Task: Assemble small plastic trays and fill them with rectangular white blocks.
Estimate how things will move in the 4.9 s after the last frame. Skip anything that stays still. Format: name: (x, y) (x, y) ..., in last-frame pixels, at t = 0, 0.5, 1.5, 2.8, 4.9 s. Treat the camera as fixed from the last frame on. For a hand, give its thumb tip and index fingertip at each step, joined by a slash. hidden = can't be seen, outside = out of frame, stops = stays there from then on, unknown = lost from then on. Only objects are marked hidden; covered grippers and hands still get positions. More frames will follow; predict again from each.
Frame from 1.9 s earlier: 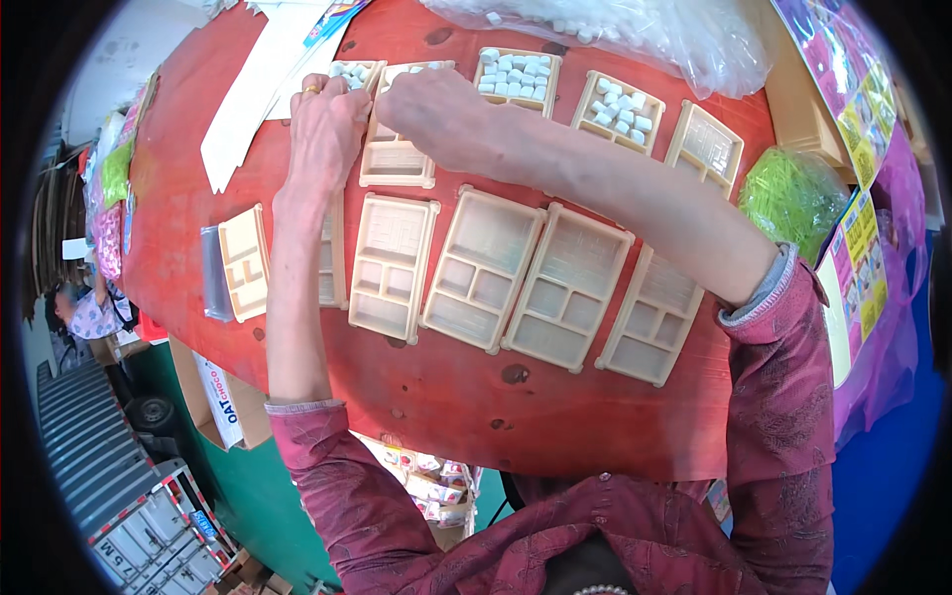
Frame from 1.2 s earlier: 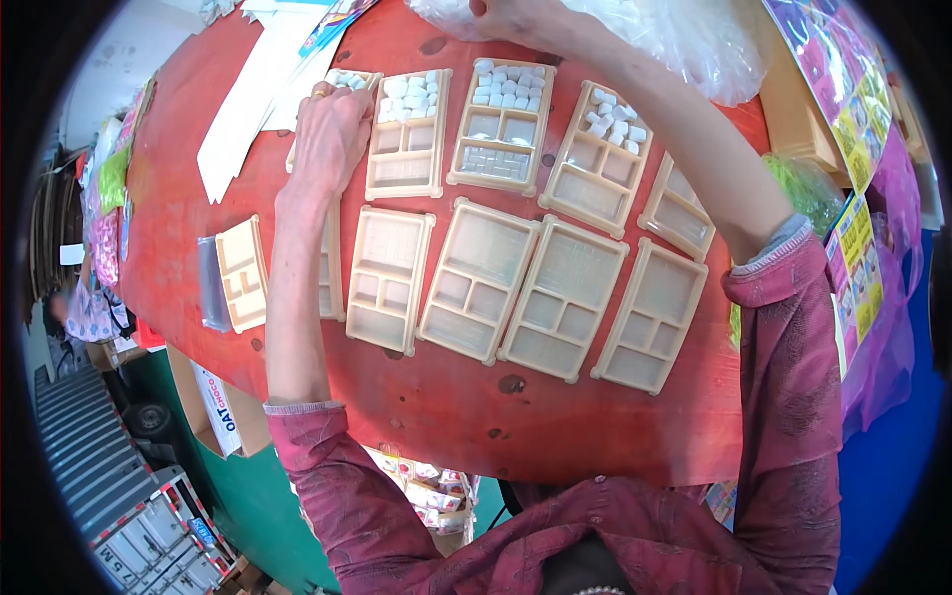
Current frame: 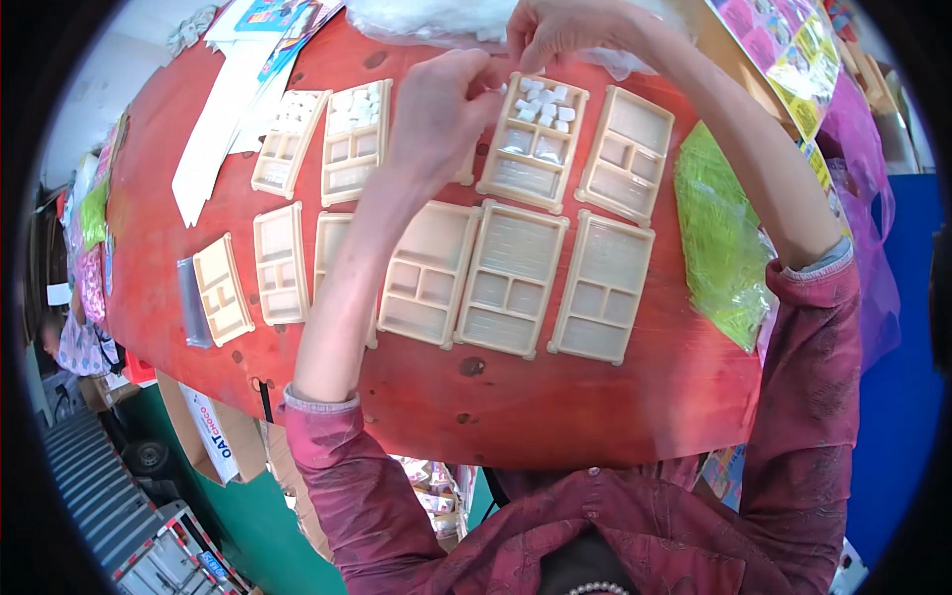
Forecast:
clear plastic bag of white blocks: (469, 18) (469, 18) (469, 18) (469, 18) (529, 0)
left hand: (494, 93)/(493, 85) (522, 104)/(520, 94) (519, 128)/(536, 90) (576, 175)/(563, 100) (474, 13)/(463, 15)
right hand: (533, 65)/(523, 65) (567, 96)/(564, 88) (565, 144)/(564, 130) outside (521, 3)/outside

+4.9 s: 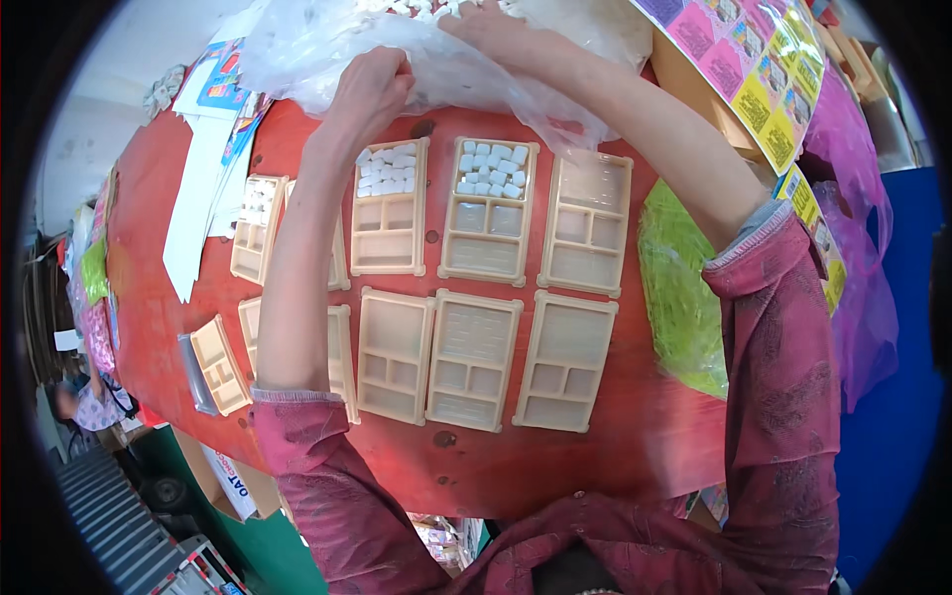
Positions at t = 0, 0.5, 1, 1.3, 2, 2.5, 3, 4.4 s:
clear plastic bag of white blocks: (454, 52) (398, 78) (420, 61) (404, 56) (428, 68) stops
handful of white blocks: hidden hidden hidden (585, 132) (562, 162) (570, 159) (569, 163) (579, 172)
left hand: (394, 83)/(385, 87) (417, 142)/(410, 118) (484, 103)/(488, 69) (444, 59)/(447, 44) (497, 151)/(500, 136) (526, 179)/(527, 163) (503, 197)/(510, 195) (565, 187)/(564, 179)
right hand: (446, 56)/(434, 31) (410, 79)/(409, 59) outside (547, 130)/(548, 127) (558, 165)/(542, 150) (571, 152)/(554, 135) (591, 145)/(579, 133) (600, 161)/(593, 150)

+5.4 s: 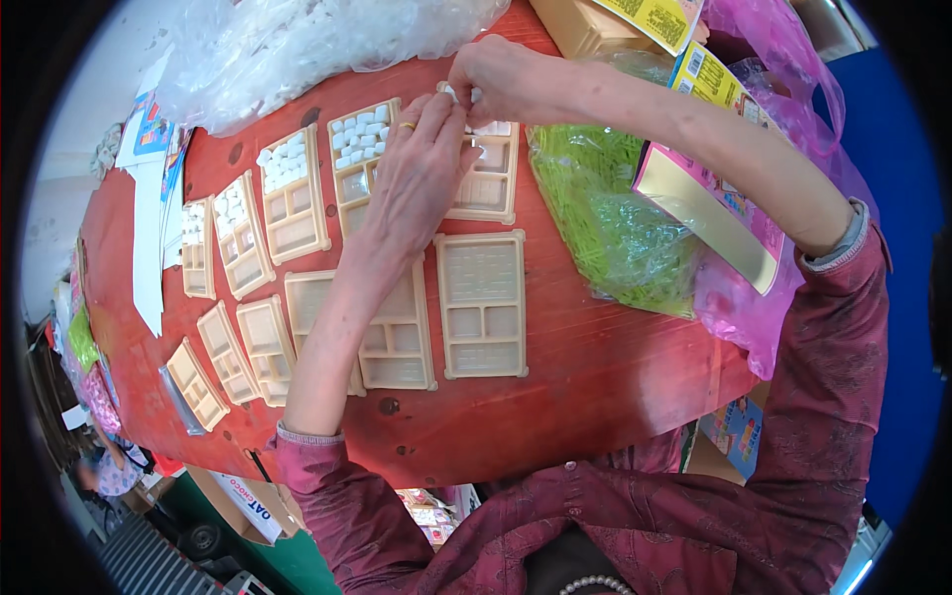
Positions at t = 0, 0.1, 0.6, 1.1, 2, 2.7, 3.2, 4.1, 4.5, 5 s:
handful of white blocks: (479, 113) (480, 115) (477, 117) (471, 120) (473, 123) (477, 121) (475, 122) (464, 123) stops
left hand: (470, 149)/(462, 115) (468, 148)/(461, 120) (461, 155)/(454, 130) (452, 155)/(445, 130) (453, 155)/(445, 134) (471, 165)/(448, 112) (472, 174)/(443, 111) (474, 212)/(432, 134) stops
right hand: (474, 116)/(473, 103) (473, 110)/(472, 95) (469, 103)/(465, 91) (455, 89)/(455, 84) (446, 83)/(448, 77) (469, 87)/(463, 85) (477, 98)/(473, 89) (477, 109)/(476, 97) (449, 129)/(438, 116) (456, 109)/(450, 103)

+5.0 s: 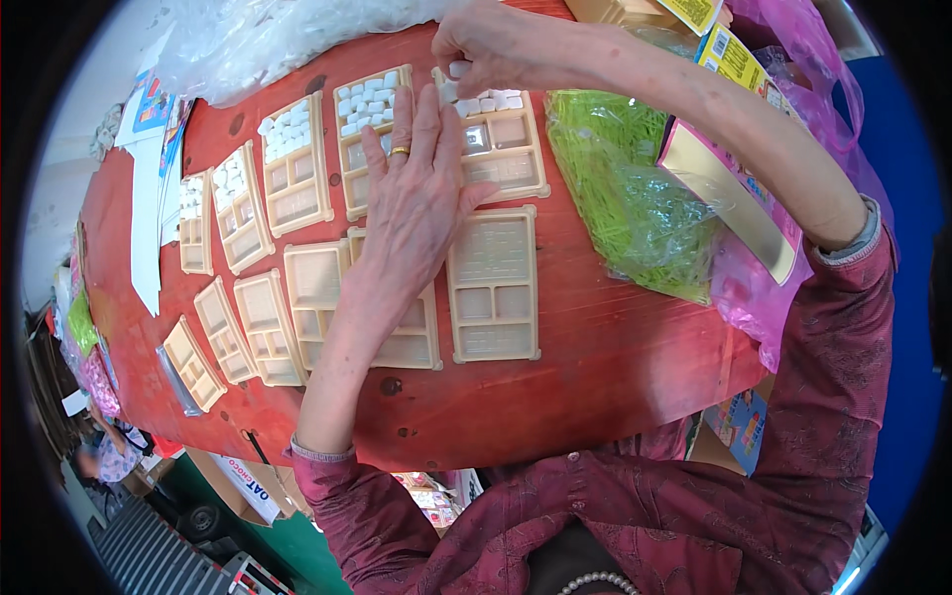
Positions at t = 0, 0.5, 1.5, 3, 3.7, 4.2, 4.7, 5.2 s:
beige plastic compartment tray: (492, 134) (498, 140) (480, 113) stops
handful of white blocks: (476, 95) (483, 108) (468, 76) stops
left hand: (487, 181)/(449, 107) (484, 180)/(446, 107) (504, 195)/(467, 104) (509, 379)/(512, 327) (512, 362)/(506, 318) (387, 288)/(373, 237) (266, 132)/(267, 126) (267, 134)/(267, 131)
right hand: (471, 77)/(464, 72) (460, 89)/(451, 92) (507, 133)/(508, 112) (497, 252)/(478, 237) (496, 217)/(492, 209) (375, 87)/(377, 73) outside outside

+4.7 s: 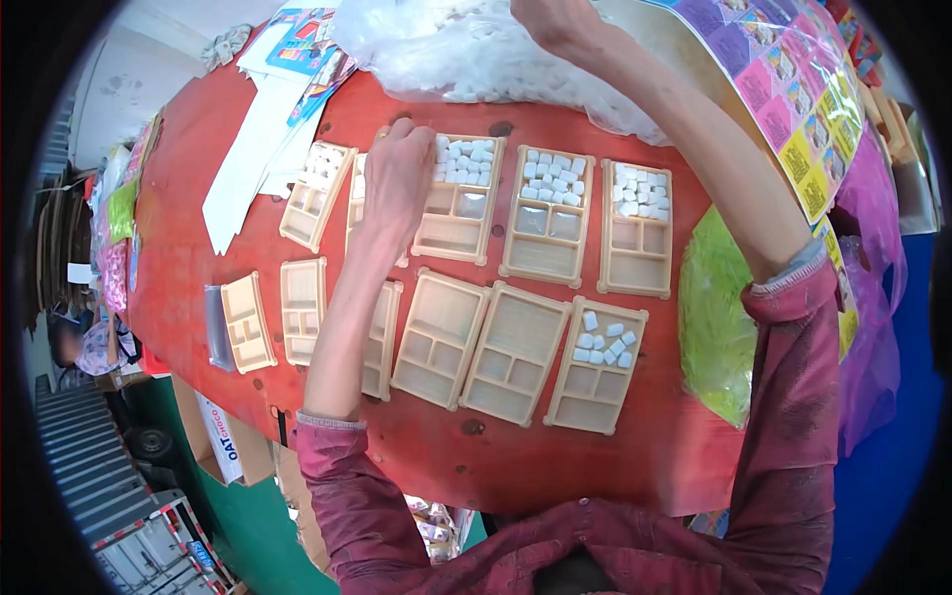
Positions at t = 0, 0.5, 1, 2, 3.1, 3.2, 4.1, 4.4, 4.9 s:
clear plastic bag of white blocks: (491, 52) (491, 52) (491, 52) (518, 7) (540, 58) (500, 62) (482, 36) stops
handful of white blocks: hidden hidden hidden hidden hidden hidden (545, 34) (481, 150) (496, 276)
left hand: (428, 145)/(431, 140) (428, 148)/(429, 145) (439, 144)/(441, 137) outside (461, 59)/(469, 58) (428, 77)/(436, 62) (453, 33)/(496, 43) (420, 134)/(451, 118) (442, 270)/(478, 246)
right hand: outside (522, 18)/(513, 21) (487, 36)/(487, 12) outside outside outside outside/(511, 11) (447, 151)/(454, 149) (472, 279)/(472, 257)

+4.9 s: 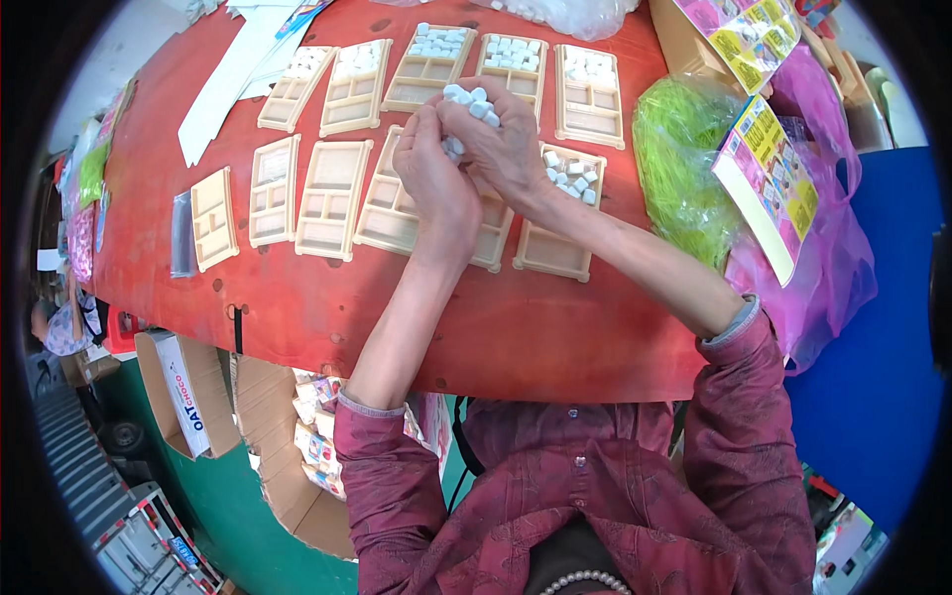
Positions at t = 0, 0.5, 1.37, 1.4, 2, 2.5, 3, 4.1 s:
handful of white blocks: (467, 113) (486, 121) (517, 111) (517, 112) (547, 115) (559, 115) (585, 108) (601, 159)
left hand: (420, 104)/(452, 90) (435, 112)/(461, 101) (475, 136)/(486, 118) (478, 140)/(490, 122) (492, 181)/(487, 171) (524, 186)/(531, 170) (559, 168)/(555, 161) (569, 166)/(573, 148)
right hand: (446, 107)/(446, 101) (465, 117)/(462, 100) (493, 112)/(486, 102) (494, 115)/(487, 104) (528, 101)/(520, 100) (545, 96)/(535, 95) (574, 81)/(562, 85) (592, 174)/(591, 134)

